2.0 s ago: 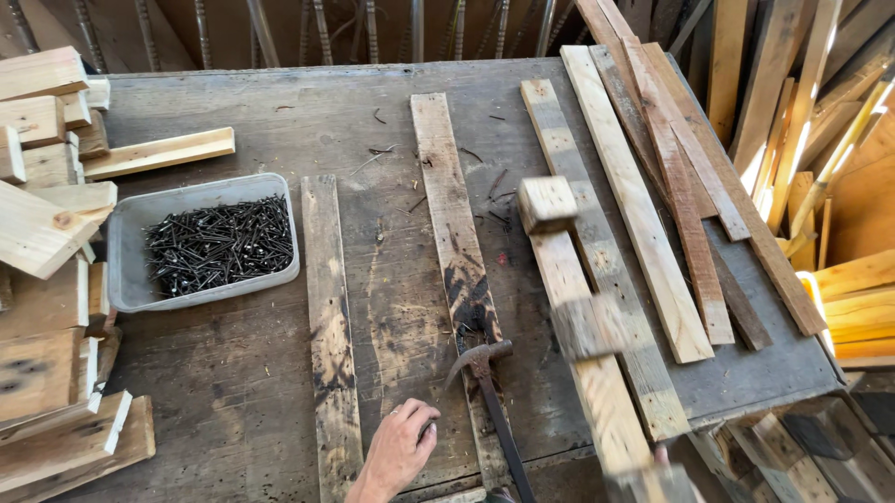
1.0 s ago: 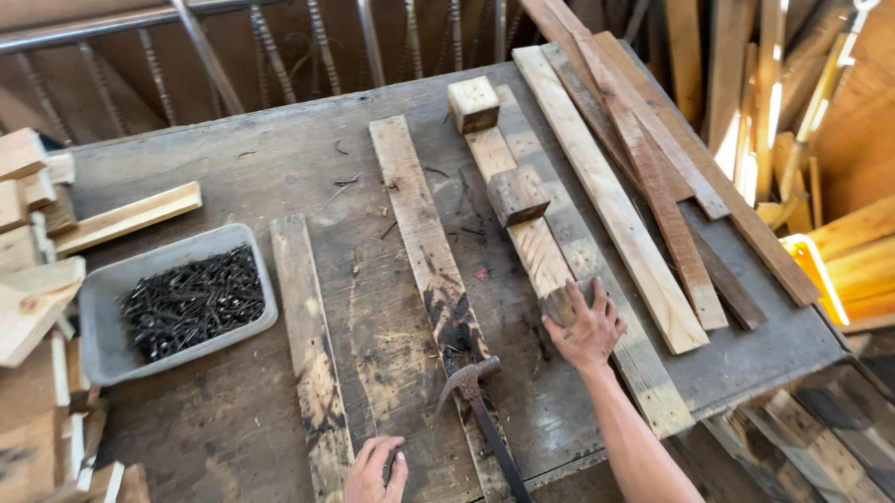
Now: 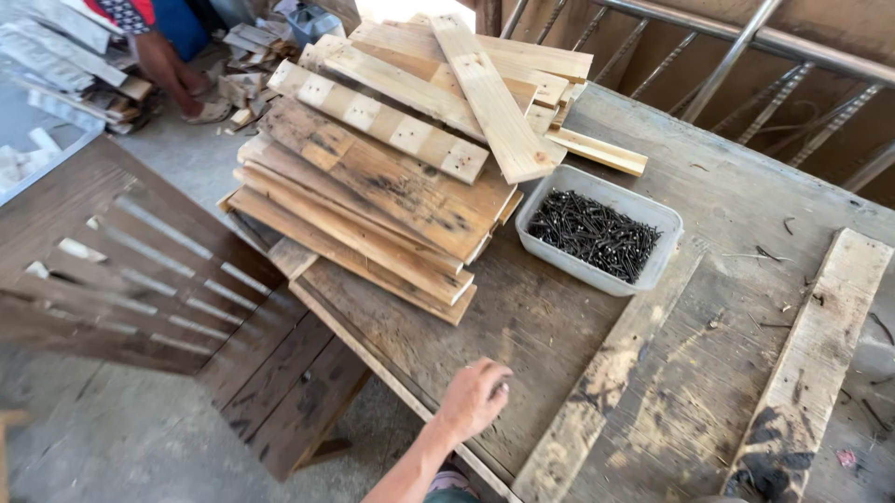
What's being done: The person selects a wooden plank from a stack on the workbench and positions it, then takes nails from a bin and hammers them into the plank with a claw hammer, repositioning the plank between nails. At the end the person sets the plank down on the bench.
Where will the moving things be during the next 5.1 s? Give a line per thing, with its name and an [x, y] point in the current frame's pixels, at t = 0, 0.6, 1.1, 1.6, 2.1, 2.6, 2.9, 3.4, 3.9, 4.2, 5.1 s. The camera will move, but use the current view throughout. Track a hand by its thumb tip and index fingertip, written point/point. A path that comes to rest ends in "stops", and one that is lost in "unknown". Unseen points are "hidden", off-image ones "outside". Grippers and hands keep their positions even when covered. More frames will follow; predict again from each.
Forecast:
claw hammer: outside [651, 463] [569, 317] [584, 325] stops
dark weathered wooden block: hidden hidden hidden outside outside outside outside outside outside outside [425, 346]
pale wooden block: hidden hidden hidden outside outside outside outside outside outside outside [474, 367]
cracked wooden block with nail holes: hidden hidden hidden outside outside outside outside outside outside outside [524, 390]
left hand: [503, 387]/[507, 374] [384, 293]/[385, 279] [402, 293]/[404, 279] [552, 414]/[566, 400] outside outside outside outside outside outside [425, 350]/[402, 325]

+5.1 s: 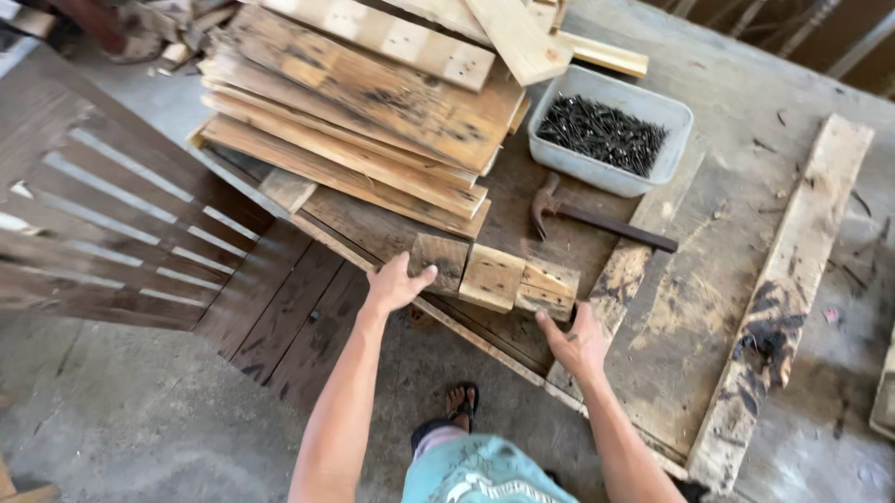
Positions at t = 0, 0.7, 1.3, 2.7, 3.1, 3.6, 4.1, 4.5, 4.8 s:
dark weathered wooden block: [439, 263] [446, 271] [449, 271] [450, 268] [439, 265] [449, 268] [449, 269] [448, 269] [445, 243]
pale wooden block: [492, 277] [497, 285] [500, 286] [547, 305] [537, 304] [545, 295] [544, 295] [544, 294] [549, 307]
cracked wooden block with nail holes: [548, 289] [542, 282] [532, 284] [460, 275] stops
left hand: [441, 266]/[411, 246] [460, 314]/[417, 240] [466, 310]/[424, 239] [433, 299]/[421, 231] [449, 323]/[443, 235] [468, 312]/[464, 248] [466, 313]/[461, 242] [444, 308]/[455, 237] [451, 294]/[433, 215]
right hand: [539, 315]/[576, 304] [536, 341]/[569, 272] [529, 342]/[570, 275] [556, 337]/[564, 274] [540, 345]/[549, 276] [552, 329]/[555, 266] [543, 327]/[553, 265] [542, 326]/[554, 265] [549, 338]/[559, 276]

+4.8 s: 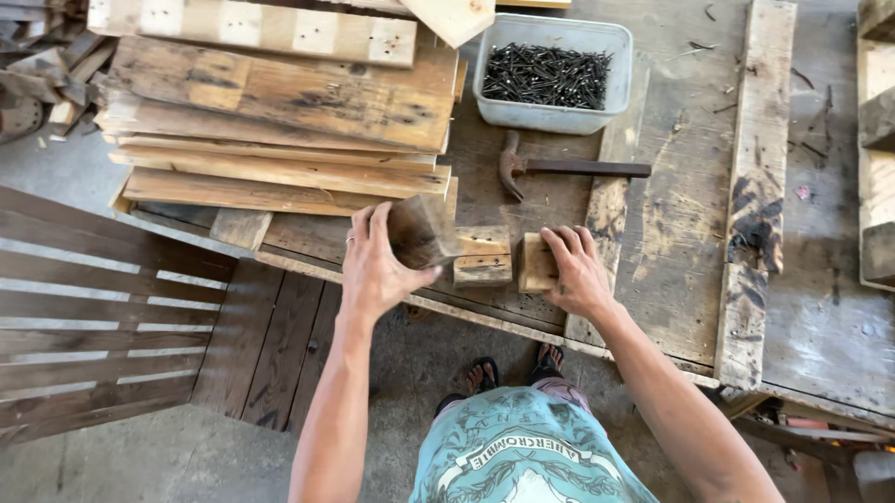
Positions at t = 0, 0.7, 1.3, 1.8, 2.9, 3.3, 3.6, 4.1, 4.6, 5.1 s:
dark weathered wooden block: [421, 231] [503, 256] [474, 257] [474, 257] [477, 259] [480, 265] [480, 263] [479, 261] [489, 271] [557, 309]
pale wooden block: [541, 263] [615, 283] [521, 260] [525, 254] [526, 260] [529, 266] [528, 265] [528, 264] [690, 343] [700, 346]
cracked wooden block with nail holes: [481, 256] [481, 256] [481, 256] [417, 244] [429, 246] [436, 253] [432, 256] stops
left hand: [442, 280]/[399, 205] [502, 299]/[497, 224] [460, 301]/[442, 213] [449, 297]/[430, 224] [451, 303]/[449, 227] [455, 303]/[452, 233] [460, 303]/[456, 231] [445, 304]/[448, 222] [474, 311]/[477, 235] [542, 356]/[548, 269]
right hand: [549, 293]/[541, 230] [606, 329]/[651, 257] [526, 296]/[522, 228] [532, 285]/[526, 221] [522, 294]/[525, 228] [524, 301]/[529, 234] [524, 300]/[529, 233] [523, 297]/[528, 230] [693, 376]/[702, 308] [683, 389]/[735, 313]

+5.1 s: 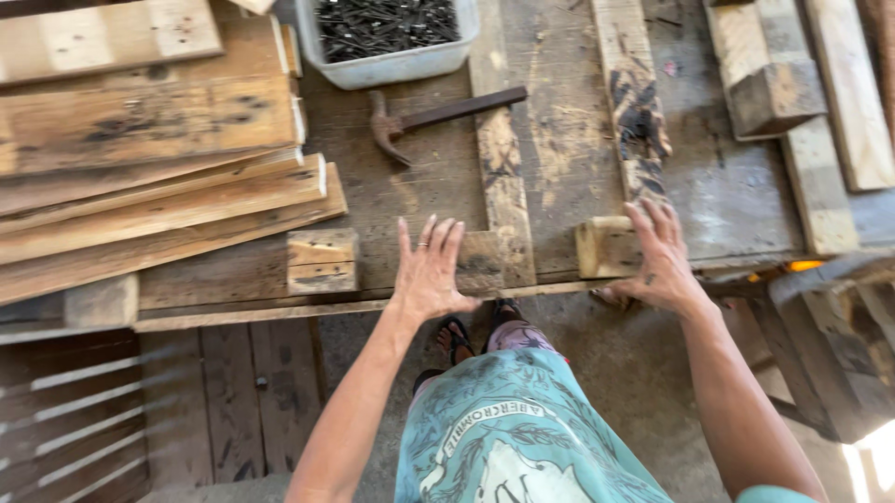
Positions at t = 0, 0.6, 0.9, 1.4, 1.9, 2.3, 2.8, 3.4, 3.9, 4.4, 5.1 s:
claw hammer: [436, 116] [436, 116] [436, 116] [436, 116] [431, 121] [480, 116] [298, 89] stops
cracked wooden block with nail holes: [322, 261] [316, 258] [273, 271] stops
dark-stained wide plank: [133, 126] [133, 126] [133, 126] [133, 126] [133, 126] [133, 126] [94, 140] [153, 149] [277, 213] [318, 251] [112, 161]
left hand: [477, 309]/[454, 222] [363, 282]/[281, 261] [319, 297]/[240, 279] [298, 330]/[229, 339] [370, 393]/[338, 394] [300, 312]/[279, 304] [136, 168]/[126, 174] [103, 166]/[112, 184] [113, 226]/[167, 194] [197, 261]/[223, 274] [65, 163]/[34, 151]
right hand: [610, 290]/[634, 205] [570, 279]/[597, 239] [566, 272]/[584, 237] [546, 180]/[545, 143] [476, 145]/[473, 126] [535, 168]/[532, 136] [440, 172]/[441, 152] [320, 148]/[329, 125] [438, 197]/[432, 190] [466, 201]/[477, 172] [311, 160]/[295, 120]

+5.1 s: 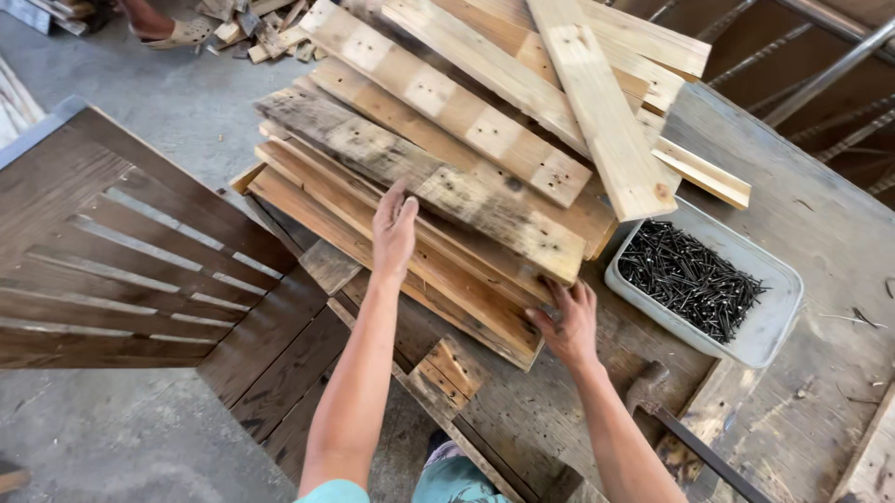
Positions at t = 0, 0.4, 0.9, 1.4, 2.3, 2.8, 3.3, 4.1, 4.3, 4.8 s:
dark-stained wide plank: [420, 182] [459, 218] stops
golden plank with split edge: [441, 231] [451, 204] [486, 318] outside outside outside outside outside outside outside
left hand: [415, 194]/[404, 167] [373, 178]/[342, 156] [358, 251]/[370, 243] [463, 425]/[456, 399] [396, 372]/[389, 360] [420, 347]/[415, 327] [451, 363]/[455, 377] [276, 428]/[244, 420] [371, 379]/[359, 360] outside
right hand: [539, 306]/[557, 274] [602, 301]/[598, 304] [762, 450]/[701, 412] outside outside outside outside [540, 469]/[547, 432] outside/[645, 490] outside

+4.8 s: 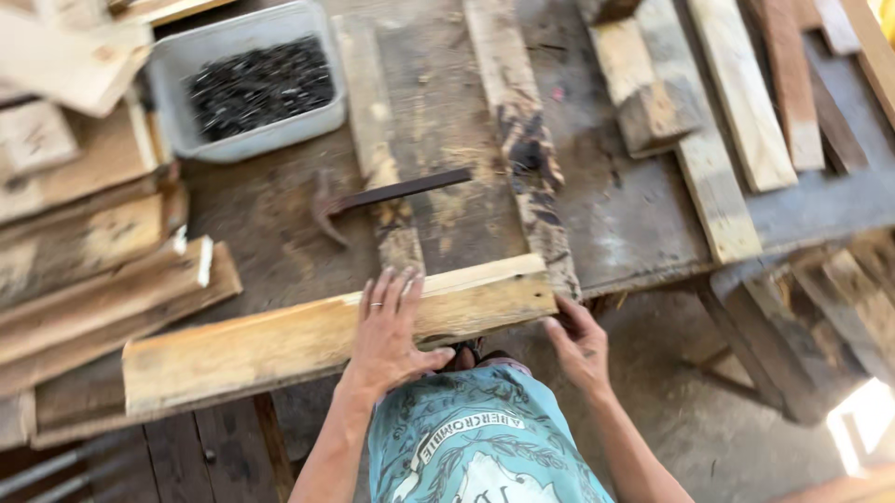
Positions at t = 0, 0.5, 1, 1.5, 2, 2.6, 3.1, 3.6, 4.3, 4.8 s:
claw hammer: [385, 194] [385, 194] [385, 194] [385, 194] [385, 194] [385, 194] [385, 194] [385, 219] [431, 222] [540, 265]
golden plank with split edge: [340, 333] [379, 326] [393, 323] [379, 323] [385, 326] [367, 323] [356, 314] stops
left hand: [450, 348]/[416, 273] [474, 343]/[481, 266] [464, 344]/[476, 270] [470, 344]/[484, 273] [473, 347]/[485, 274] [480, 345]/[484, 271] [343, 152]/[333, 133] [312, 102]/[302, 94] [252, 80]/[250, 68] [238, 72]/[245, 63]
right hand: [551, 323]/[556, 298] [513, 332]/[528, 309] [509, 335]/[524, 313] [514, 334]/[523, 313] [524, 333]/[533, 322] [531, 324]/[536, 312] [580, 267]/[593, 250] [410, 237]/[413, 214] [437, 252]/[443, 242] [527, 316]/[528, 295]

